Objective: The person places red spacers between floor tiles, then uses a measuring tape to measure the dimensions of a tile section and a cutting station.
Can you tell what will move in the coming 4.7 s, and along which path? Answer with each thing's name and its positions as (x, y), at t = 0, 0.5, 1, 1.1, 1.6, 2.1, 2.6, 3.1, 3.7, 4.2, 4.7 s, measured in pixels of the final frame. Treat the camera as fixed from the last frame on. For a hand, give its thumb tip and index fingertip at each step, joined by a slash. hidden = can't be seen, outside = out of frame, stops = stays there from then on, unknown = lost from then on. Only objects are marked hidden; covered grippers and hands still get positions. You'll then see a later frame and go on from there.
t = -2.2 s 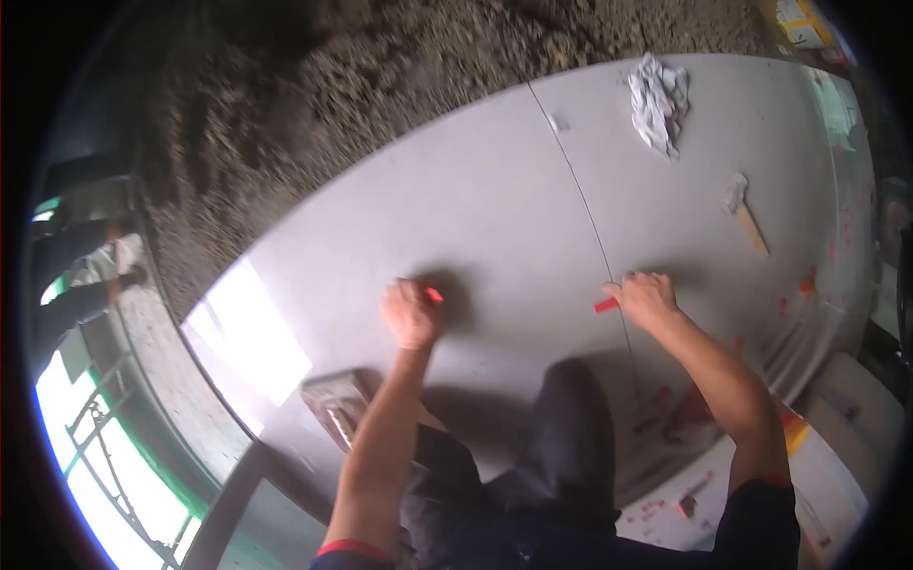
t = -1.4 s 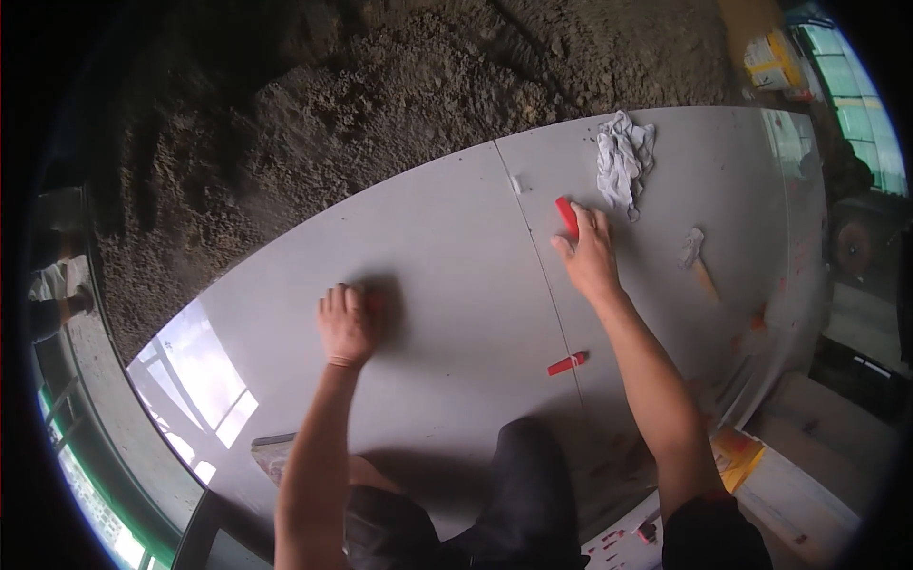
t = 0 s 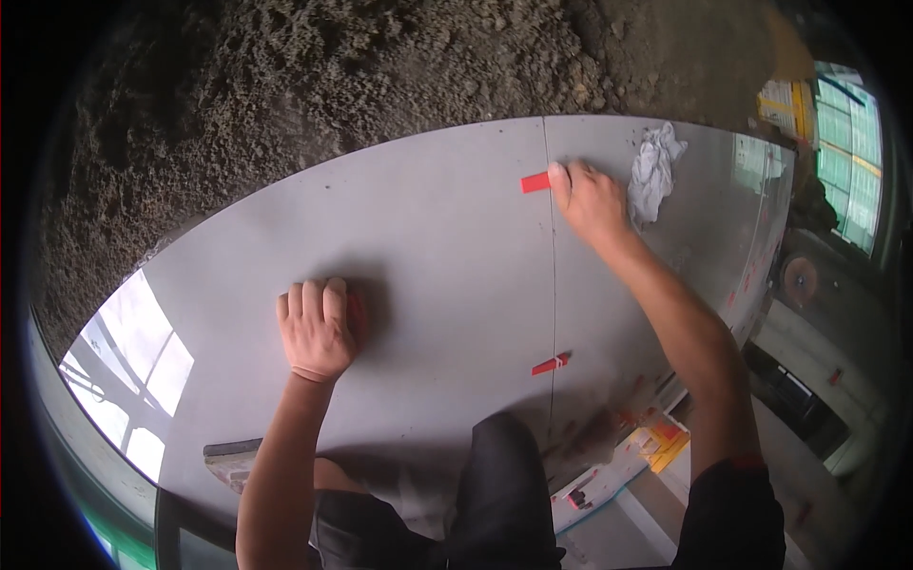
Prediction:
red tile leveling wedge: (354, 309) (389, 356) (418, 391) (418, 401) (541, 458) (559, 440) (564, 441) (568, 436) (555, 421) stops
left hand: (347, 298)/(338, 285) (370, 360)/(353, 360) (390, 361)/(372, 360) (391, 369)/(376, 364) (532, 439)/(523, 434) (539, 420)/(529, 426) (536, 428)/(539, 424) (540, 426)/(536, 427) (545, 406)/(503, 420) (549, 405)/(521, 413) (509, 483)/(499, 481)
right hand: (550, 170)/(573, 181) (593, 337)/(610, 316) (603, 339)/(622, 324) (600, 336)/(619, 322) (589, 369)/(614, 339) (533, 474)/(536, 467) (540, 466)/(553, 456) (538, 468)/(553, 456) (535, 468)/(548, 454) (535, 466)/(553, 454) (578, 429)/(596, 426)

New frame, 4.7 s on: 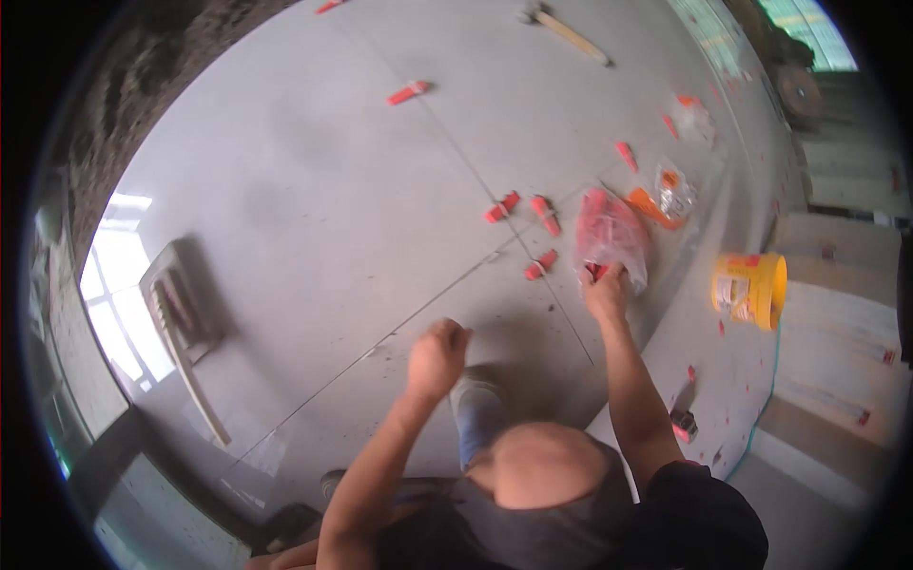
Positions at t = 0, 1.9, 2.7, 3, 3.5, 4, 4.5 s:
red tile leveling wedge: hidden (462, 243) (500, 244) (495, 252) (495, 266) (493, 256) (493, 256)
left hand: (468, 331)/(457, 336) (455, 242)/(457, 234) (478, 236)/(478, 231) (484, 267)/(462, 238) (484, 271)/(463, 265) (450, 335)/(437, 340) (419, 390)/(410, 388)
right hand: (588, 273)/(615, 264) (543, 295)/(549, 281) (534, 322)/(549, 299) (532, 325)/(547, 302) (525, 320)/(542, 293) (608, 293)/(615, 292) (579, 314)/(590, 305)

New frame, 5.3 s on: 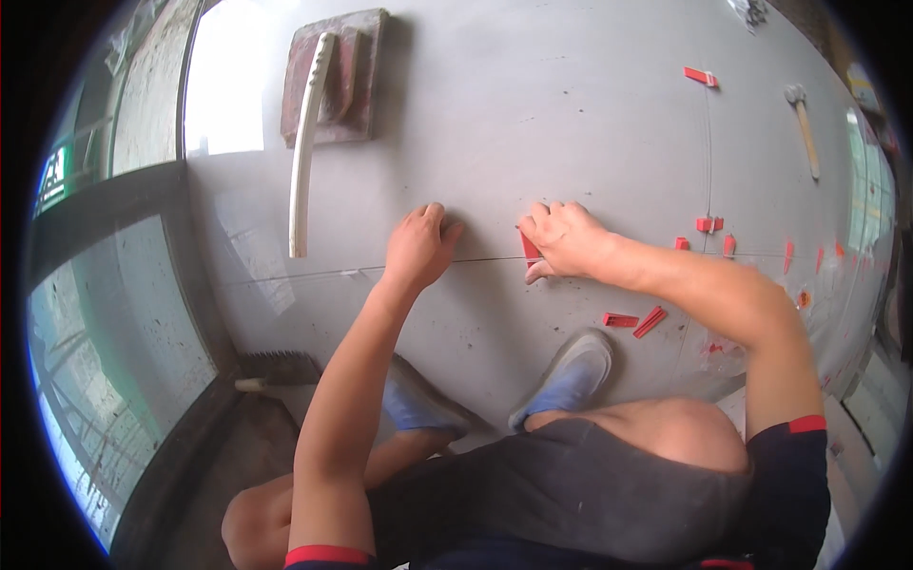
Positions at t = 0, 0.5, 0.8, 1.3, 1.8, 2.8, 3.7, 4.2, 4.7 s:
red tile leveling wedge: (531, 247) (527, 268) stops
red tile leveling wedge: (619, 321) (619, 321) (619, 321) (608, 310) (360, 327) (330, 228) (355, 273) (350, 289) (345, 282)
red tile leveling wedge: (649, 322) (649, 322) (649, 322) (632, 300) (374, 349) hidden (268, 261) (262, 265) (242, 288)
left hand: (452, 227)/(436, 229) (463, 245)/(443, 221) (445, 242)/(437, 212) (383, 360)/(375, 345) (350, 317)/(394, 309) (348, 311)/(333, 291) (287, 255)/(274, 251) (281, 258)/(267, 256) (272, 286)/(254, 274)
right hand: (528, 274)/(537, 223) (534, 265)/(551, 246) (552, 265)/(561, 248) (624, 314)/(623, 299) (396, 326)/(387, 313) (344, 222)/(353, 211) (373, 278)/(379, 249) (361, 275)/(363, 261) (255, 271)/(252, 263)

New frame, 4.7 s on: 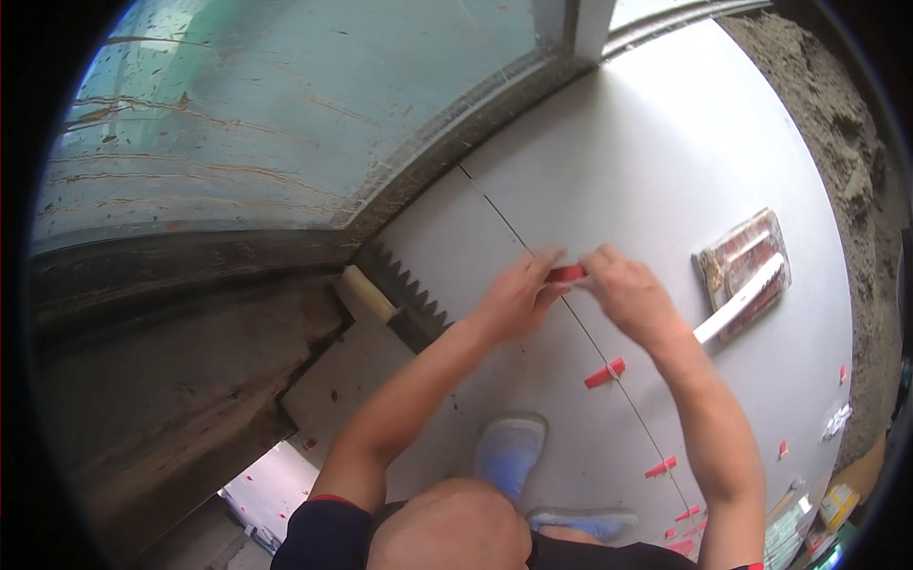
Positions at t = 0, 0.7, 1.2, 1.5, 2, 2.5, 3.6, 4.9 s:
red tile leveling wedge: (566, 274) (497, 173) (482, 180) (476, 190) (473, 195) (471, 193) hidden hidden
rubber tile beater with white handle: (743, 271) (743, 271) (743, 271) (743, 271) (743, 271) (743, 288) (783, 338) (783, 338)
left hand: (555, 287)/(556, 255) (542, 275)/(523, 231) (541, 280)/(523, 234) (542, 279)/(520, 233) (540, 267)/(524, 227) (602, 303)/(581, 236) (606, 409)/(603, 351) outside
right hand: (585, 277)/(590, 266) (523, 160)/(520, 159) (486, 197)/(515, 181) (474, 191)/(504, 188) (487, 204)/(500, 207) (731, 354)/(752, 352) outside outside

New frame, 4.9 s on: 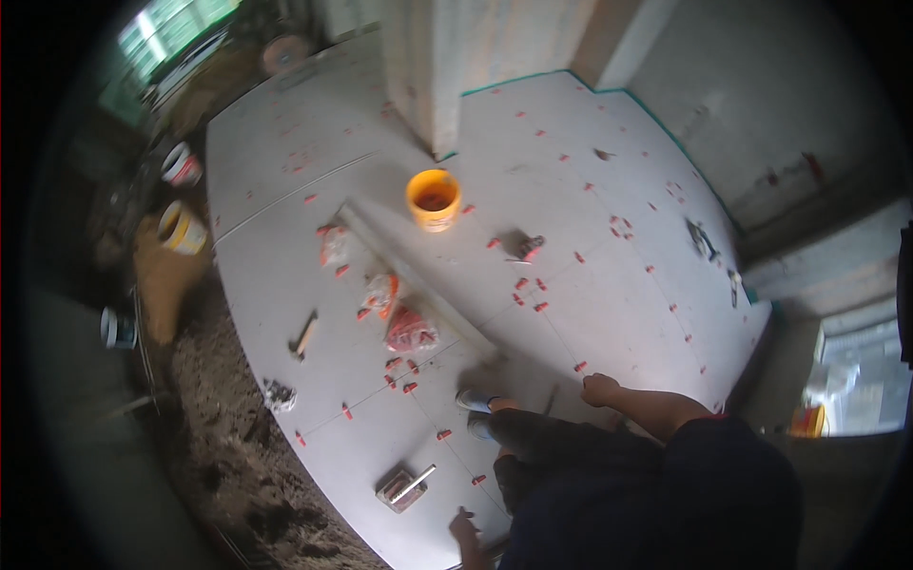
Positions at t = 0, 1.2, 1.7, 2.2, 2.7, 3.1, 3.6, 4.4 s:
extended measuring tape: (285, 198) (285, 198) (285, 198) (285, 198) (285, 198) (285, 198) (301, 198) (378, 118)
left hand: (459, 509)/(469, 516) (453, 489)/(448, 486) (420, 451)/(423, 456) (407, 418)/(398, 421) (345, 290)/(351, 296) (341, 183)/(341, 191) (347, 152)/(345, 154) (393, 114)/(383, 128)
right hand: (572, 395)/(575, 391) (582, 352)/(584, 347) (557, 330)/(561, 333) (511, 265)/(511, 261) (423, 104)/(427, 110) (366, 151)/(375, 153) (359, 180)/(361, 176) (505, 95)/(507, 101)

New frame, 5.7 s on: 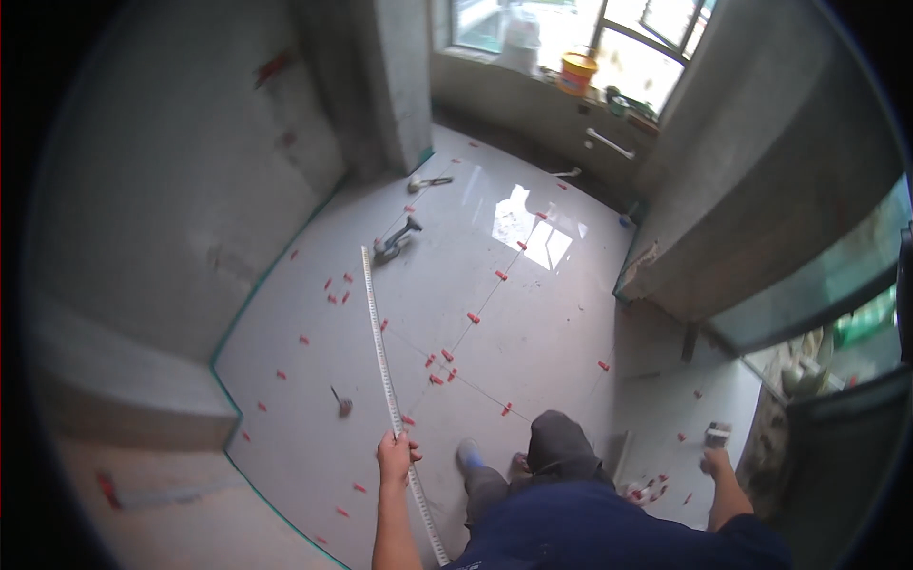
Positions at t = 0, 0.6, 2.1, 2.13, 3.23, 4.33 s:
extended measuring tape: (392, 406) (460, 265) (450, 137) (452, 138) (439, 139) (442, 138)
left hand: (403, 434)/(408, 435) (427, 322)/(429, 331) (448, 159)/(443, 163) (449, 160)/(444, 163) (428, 160)/(426, 165) (488, 141)/(486, 135)
right hand: (700, 462)/(707, 460) (638, 332)/(635, 339) (533, 181)/(535, 187) (532, 183)/(535, 189) (541, 188)/(548, 192) (535, 184)/(542, 187)

